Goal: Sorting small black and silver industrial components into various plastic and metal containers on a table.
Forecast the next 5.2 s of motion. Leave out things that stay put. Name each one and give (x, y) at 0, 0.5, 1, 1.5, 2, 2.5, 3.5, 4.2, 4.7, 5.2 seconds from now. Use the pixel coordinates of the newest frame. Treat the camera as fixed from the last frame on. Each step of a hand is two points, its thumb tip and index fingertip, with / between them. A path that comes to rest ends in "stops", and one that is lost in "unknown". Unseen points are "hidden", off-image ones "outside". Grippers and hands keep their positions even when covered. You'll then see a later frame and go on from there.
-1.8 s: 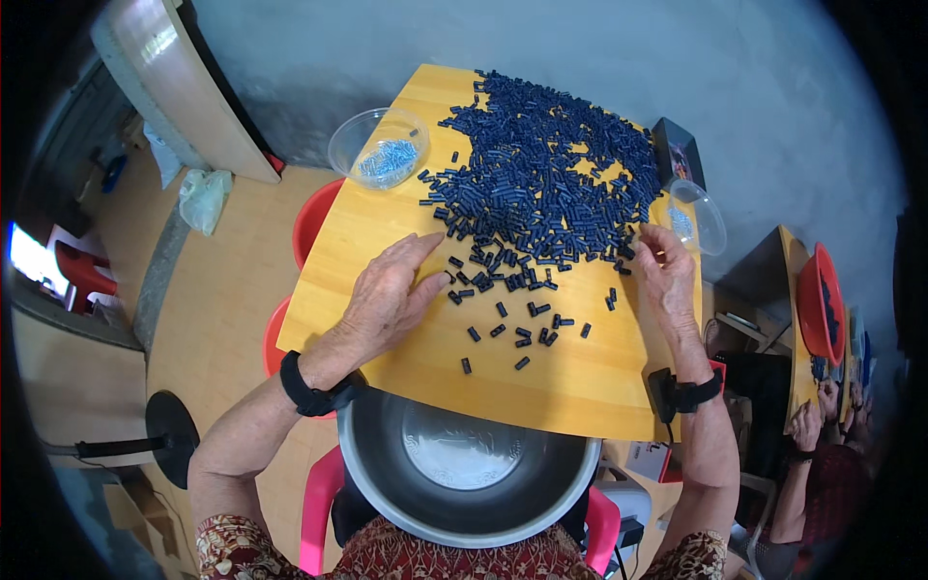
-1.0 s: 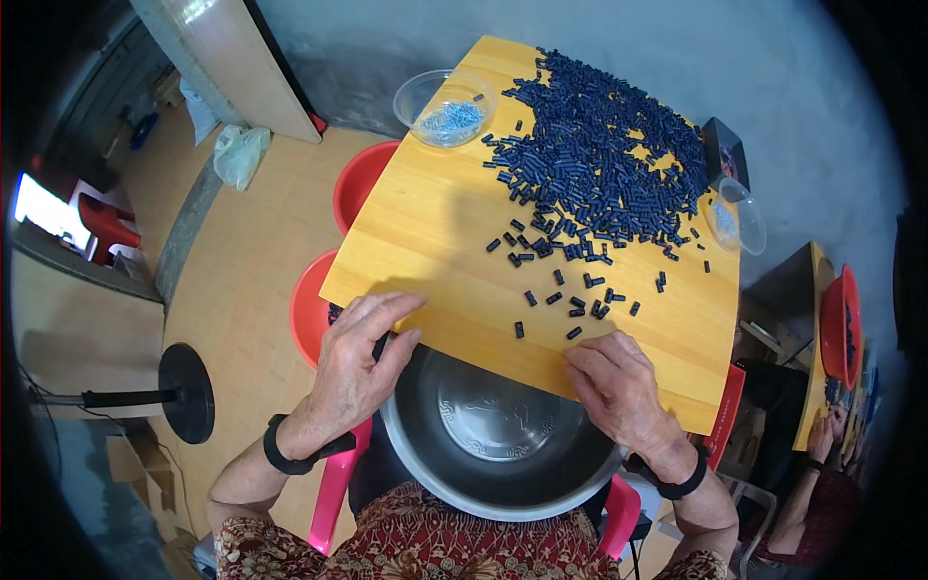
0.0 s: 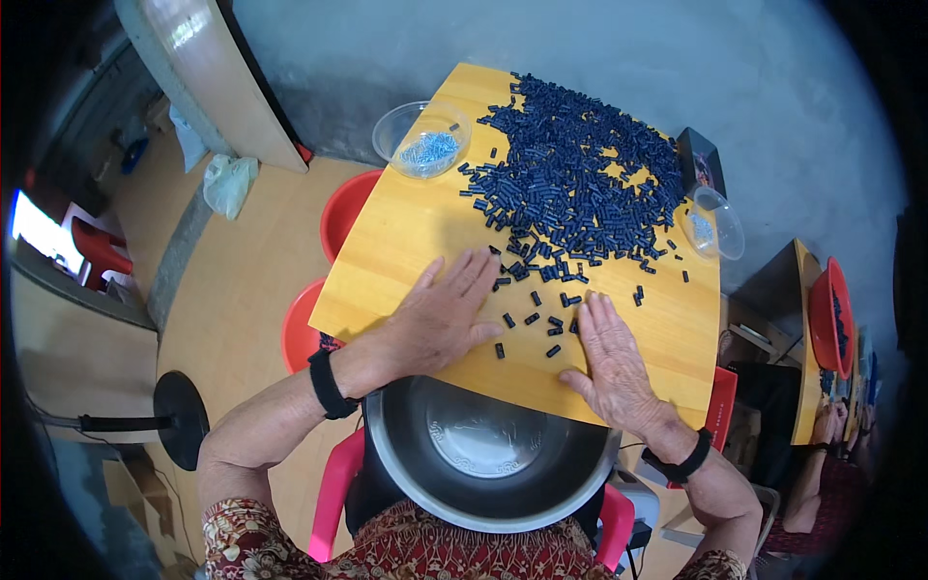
small bunch of black components: (539, 307) (530, 302) (542, 309) (539, 307) (535, 314) (539, 309) (539, 308) (533, 307) (539, 309) (525, 341)
left hand: (493, 326)/(492, 262) (521, 325)/(523, 262) (525, 320)/(527, 257) (534, 324)/(541, 260) (546, 311)/(555, 253) (524, 298)/(525, 248) (521, 294)/(524, 241) (491, 254)/(494, 222) (515, 301)/(516, 257) (522, 337)/(523, 282)
right hand: (564, 375)/(586, 307) (534, 327)/(546, 261) (573, 311)/(595, 254) (538, 340)/(550, 274) unknown

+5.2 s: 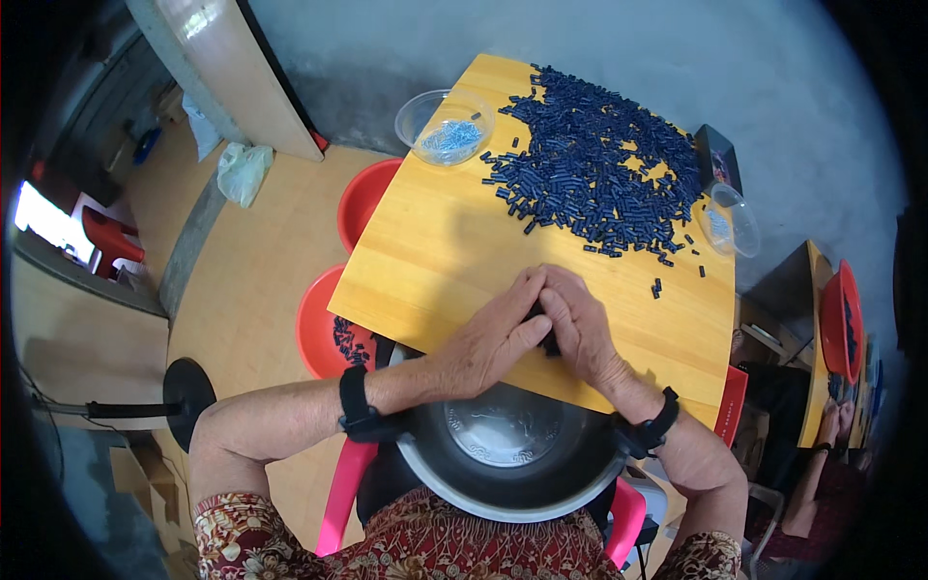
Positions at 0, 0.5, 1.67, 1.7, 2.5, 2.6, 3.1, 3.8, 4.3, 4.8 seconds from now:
stainless steel basin: (506, 422) (506, 422) (506, 422) (506, 422) (506, 422) (506, 422) (506, 422) (506, 418) (496, 436) (432, 462)
small bunch of black components: (545, 331) hidden hidden hidden hidden hidden hidden hidden (494, 396) (426, 413)
single black component: (654, 293) (654, 293) (654, 293) (654, 293) (654, 293) (654, 293) (592, 274) hidden hidden hidden
left hand: (545, 325)/(545, 271) (512, 427)/(507, 348) (420, 413)/(406, 351) (420, 412)/(406, 351) (422, 405)/(408, 347) (420, 405)/(407, 348) (423, 406)/(410, 351) (423, 414)/(431, 400) (407, 447)/(413, 452) (334, 492)/(346, 478)
right hand: (547, 295)/(539, 279) (512, 404)/(502, 353) (640, 307)/(652, 274) (638, 308)/(650, 274) (687, 276)/(706, 253) (682, 281)/(698, 260) (561, 332)/(588, 273) (504, 466)/(492, 417) (581, 377)/(573, 349) (553, 378)/(548, 359)

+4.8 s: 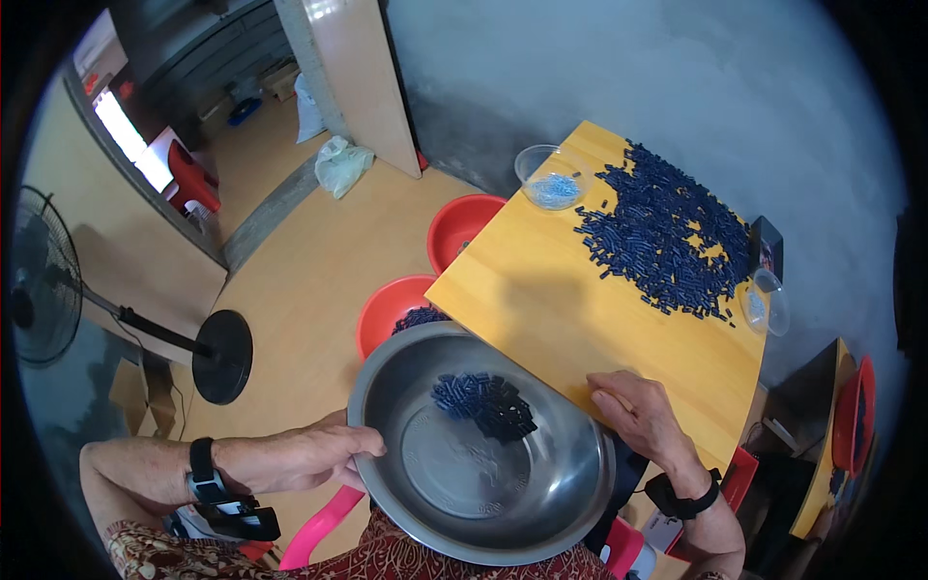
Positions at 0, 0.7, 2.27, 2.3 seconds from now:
stainless steel basin: (481, 442) (382, 417) (472, 225) (471, 226)
small bunch of black components: (483, 405) (412, 380) (470, 217) (469, 218)
left hand: (381, 448)/(390, 445) (282, 414)/(294, 407) (438, 254)/(436, 245) (440, 256)/(438, 248)
right hand: (599, 396)/(597, 381) (568, 387)/(565, 372) (590, 410)/(589, 387) (589, 413)/(588, 389)

